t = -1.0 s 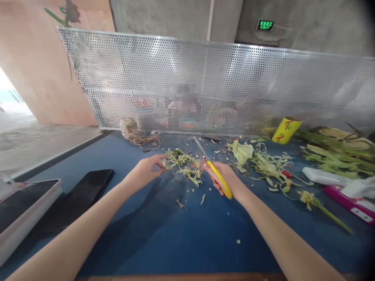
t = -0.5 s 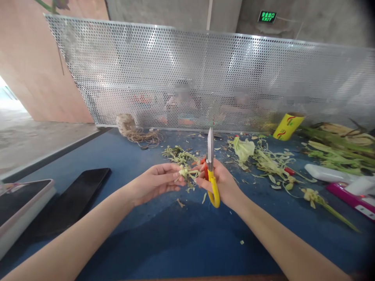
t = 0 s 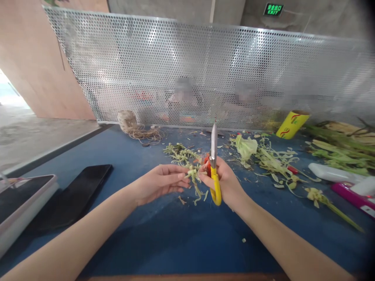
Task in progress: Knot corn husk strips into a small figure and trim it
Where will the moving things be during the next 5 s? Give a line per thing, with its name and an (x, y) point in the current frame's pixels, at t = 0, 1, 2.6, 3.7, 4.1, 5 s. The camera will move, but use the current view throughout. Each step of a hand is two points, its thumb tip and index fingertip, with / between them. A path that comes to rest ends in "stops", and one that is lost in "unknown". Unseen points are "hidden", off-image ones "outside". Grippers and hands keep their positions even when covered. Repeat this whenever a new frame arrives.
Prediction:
scissors with yellow and red handles: (214, 168) (215, 167) hidden (213, 187) (213, 188) (215, 190)
small knotted corn husk figure: (193, 174) (193, 170) (159, 143) (166, 149) (166, 149) (169, 152)
left hand: (187, 175)/(190, 174) (180, 161)/(188, 167) (156, 148)/(155, 145) (161, 151)/(162, 148) (161, 150)/(163, 148) (163, 153)/(165, 151)

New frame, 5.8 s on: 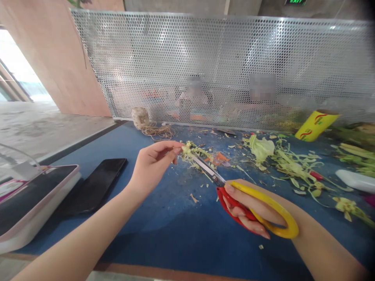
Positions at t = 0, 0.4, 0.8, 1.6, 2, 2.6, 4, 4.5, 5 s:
scissors with yellow and red handles: (233, 190) (234, 190) (238, 183) (231, 177) (229, 172) (235, 173) (227, 187) (227, 188) (226, 193)
small knotted corn husk figure: (186, 149) (186, 150) (181, 151) (200, 167) (210, 179) (204, 166) (201, 163) (202, 162) (207, 166)
left hand: (181, 150)/(183, 149) (181, 149)/(183, 149) (182, 151)/(180, 149) (197, 172)/(200, 160) (202, 177)/(209, 164) (193, 167)/(194, 162) (193, 164)/(193, 163) (196, 166)/(195, 167) (195, 174)/(196, 172)
right hand: (221, 183)/(233, 209) (223, 182)/(234, 206) (229, 173)/(232, 198) (222, 171)/(223, 190) (209, 187)/(217, 179) (231, 176)/(228, 183) (220, 190)/(219, 195) (218, 188)/(218, 195) (223, 196)/(214, 201)

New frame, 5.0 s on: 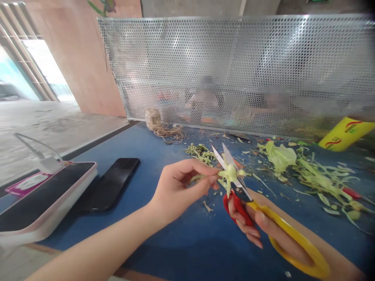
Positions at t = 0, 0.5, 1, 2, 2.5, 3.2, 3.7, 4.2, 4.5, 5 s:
scissors with yellow and red handles: (250, 206) (248, 206) (247, 205) (252, 177) (249, 177) (256, 173) (251, 177) (242, 181) (241, 178) (257, 166)
small knotted corn husk figure: (230, 173) (232, 175) (230, 174) (231, 188) (229, 189) (232, 187) (228, 186) (225, 180) (225, 179) (234, 168)
left hand: (216, 181)/(219, 180) (218, 184)/(221, 182) (214, 180)/(217, 178) (231, 185)/(226, 197) (230, 185)/(227, 194) (238, 193)/(234, 187) (232, 187)/(226, 181) (230, 183)/(223, 176) (225, 179)/(221, 171) (202, 200)/(222, 173)
right hand: (250, 210)/(234, 213) (248, 208)/(231, 214) (248, 204)/(234, 217) (232, 190)/(242, 178) (230, 190)/(238, 176) (234, 187)/(241, 174) (232, 192)/(240, 177) (221, 195)/(232, 180) (223, 193)/(234, 181) (239, 177)/(248, 169)

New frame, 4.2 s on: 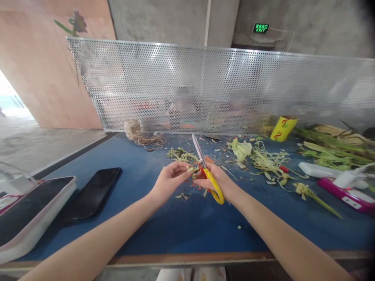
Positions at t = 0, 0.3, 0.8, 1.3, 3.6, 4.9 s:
scissors with yellow and red handles: (206, 171) (206, 169) (216, 158) (220, 156) (246, 143) (216, 164)
small knotted corn husk figure: (193, 172) (194, 171) (202, 163) (205, 158) (223, 140) (193, 163)
left hand: (195, 173)/(192, 169) (192, 171)/(191, 166) (178, 191)/(191, 167) (183, 194)/(196, 179) (222, 157)/(220, 144) (189, 162)/(188, 159)
right hand: (191, 183)/(200, 172) (193, 183)/(202, 172) (205, 168)/(212, 162) (208, 163)/(217, 159) (227, 145)/(235, 145) (203, 173)/(208, 164)

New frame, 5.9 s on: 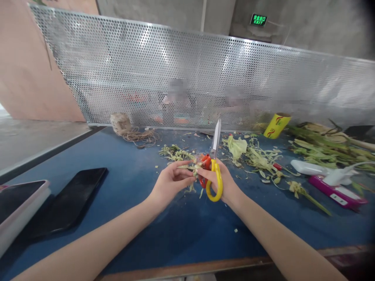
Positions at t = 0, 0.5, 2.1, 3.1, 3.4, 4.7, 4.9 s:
scissors with yellow and red handles: (213, 162) (213, 164) hidden (211, 167) (214, 164) (223, 158) (218, 154)
small knotted corn husk figure: (195, 170) (194, 170) (194, 171) (192, 176) (196, 171) (208, 168) (204, 163)
left hand: (197, 179)/(191, 163) (196, 182)/(192, 161) (196, 177)/(182, 157) (196, 182)/(180, 158) (193, 181)/(185, 159) unknown

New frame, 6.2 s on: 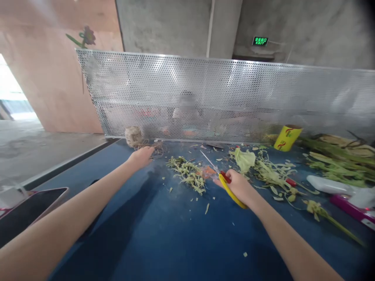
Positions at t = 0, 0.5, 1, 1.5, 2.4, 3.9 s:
scissors with yellow and red handles: (223, 179) (227, 175) (226, 176) (227, 178) (226, 179) (153, 179)
right hand: (215, 182)/(228, 182) (222, 181)/(232, 179) (222, 182)/(231, 181) (221, 182)/(232, 181) (215, 183)/(223, 184) (146, 167)/(149, 186)

